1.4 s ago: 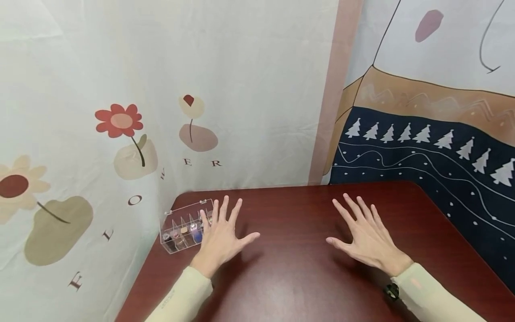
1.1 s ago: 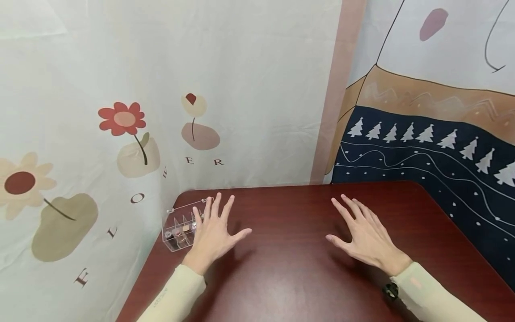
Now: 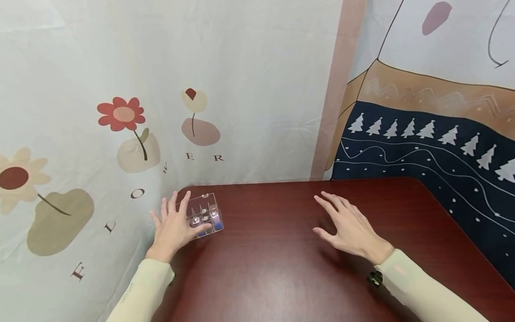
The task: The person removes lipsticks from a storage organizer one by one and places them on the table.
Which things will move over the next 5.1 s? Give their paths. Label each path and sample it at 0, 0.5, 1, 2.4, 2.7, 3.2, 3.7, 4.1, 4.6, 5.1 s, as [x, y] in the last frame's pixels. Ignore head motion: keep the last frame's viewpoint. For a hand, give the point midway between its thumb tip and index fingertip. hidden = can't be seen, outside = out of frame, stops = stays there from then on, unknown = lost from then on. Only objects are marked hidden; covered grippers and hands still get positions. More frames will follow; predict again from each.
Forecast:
clear acrylic lipstick organizer: [196, 219] [197, 219] [197, 219] [220, 221] [225, 222] [238, 223] [247, 225] [255, 225] [266, 226] [277, 227]
dark lipstick with silver top: [205, 214] [205, 214] [205, 214] [230, 217] [236, 218] [248, 220] [256, 222] [264, 223] [276, 224] [288, 225]
left hand: [192, 209] [185, 214] [187, 214] [211, 216] [217, 217] [228, 218] [235, 219] [239, 221] [248, 222] [259, 223]
right hand: [308, 214] [297, 214] [285, 216] [254, 218] [250, 218] [248, 219] [255, 218] [264, 219] [276, 220] [288, 221]

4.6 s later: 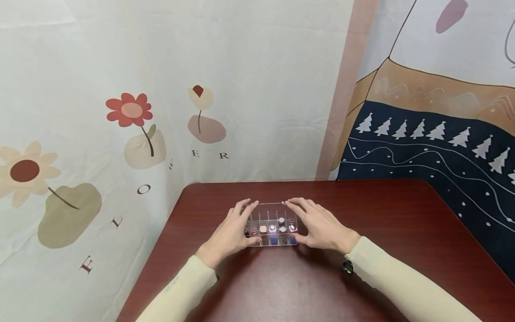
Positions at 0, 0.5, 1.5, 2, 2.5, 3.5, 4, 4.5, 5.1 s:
clear acrylic lipstick organizer: [271, 225] [283, 226] [301, 227] stops
dark lipstick with silver top: [282, 223] [293, 224] [312, 225] stops
left hand: [253, 221] [264, 222] [282, 223] stops
right hand: [281, 219] [293, 220] [313, 222] [314, 221] [310, 219] [305, 222] stops

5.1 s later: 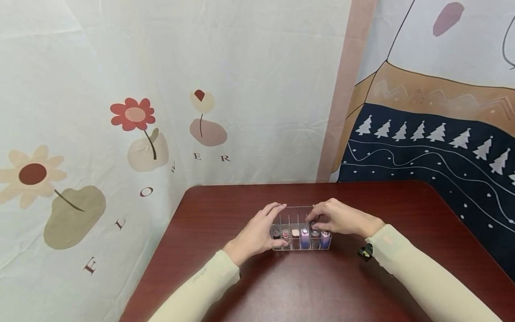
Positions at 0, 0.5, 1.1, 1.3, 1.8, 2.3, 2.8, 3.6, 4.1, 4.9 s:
dark lipstick with silver top: [312, 226] [312, 226] [313, 224] [312, 223] [314, 218] [317, 211] [328, 203] [340, 203] [343, 208] [342, 216]
right hand: [303, 226] [303, 225] [304, 221] [305, 219] [307, 214] [314, 206] [326, 198] [338, 198] [340, 203] [338, 209]

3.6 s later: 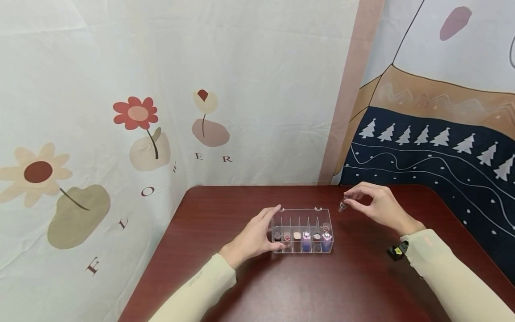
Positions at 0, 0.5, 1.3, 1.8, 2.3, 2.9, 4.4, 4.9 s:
dark lipstick with silver top: [343, 206] [346, 212] [345, 219] stops
right hand: [341, 201] [342, 206] [341, 212] [340, 214] [338, 214] [339, 212] [329, 216] [323, 223]

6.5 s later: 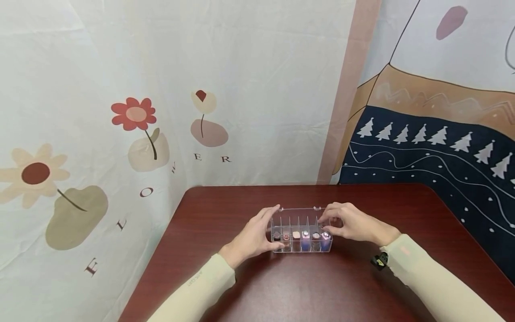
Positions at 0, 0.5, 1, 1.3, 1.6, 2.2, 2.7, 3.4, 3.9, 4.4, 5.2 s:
clear rose-gold lipstick: [323, 226] [323, 225] [323, 224] [323, 223] [324, 221] [324, 218] [328, 215] [340, 209] [349, 206] [355, 207] [359, 212]
right hand: [316, 228] [315, 226] [315, 224] [315, 222] [317, 219] [319, 214] [325, 210] [338, 206] [346, 203] [353, 203] [356, 207]

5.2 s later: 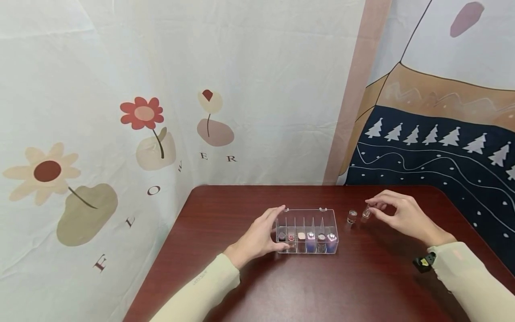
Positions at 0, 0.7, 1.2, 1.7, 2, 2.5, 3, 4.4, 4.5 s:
right hand: [363, 209] [359, 213] [358, 214] [357, 214] [357, 214] [356, 213] [354, 214] [333, 228] [331, 230]

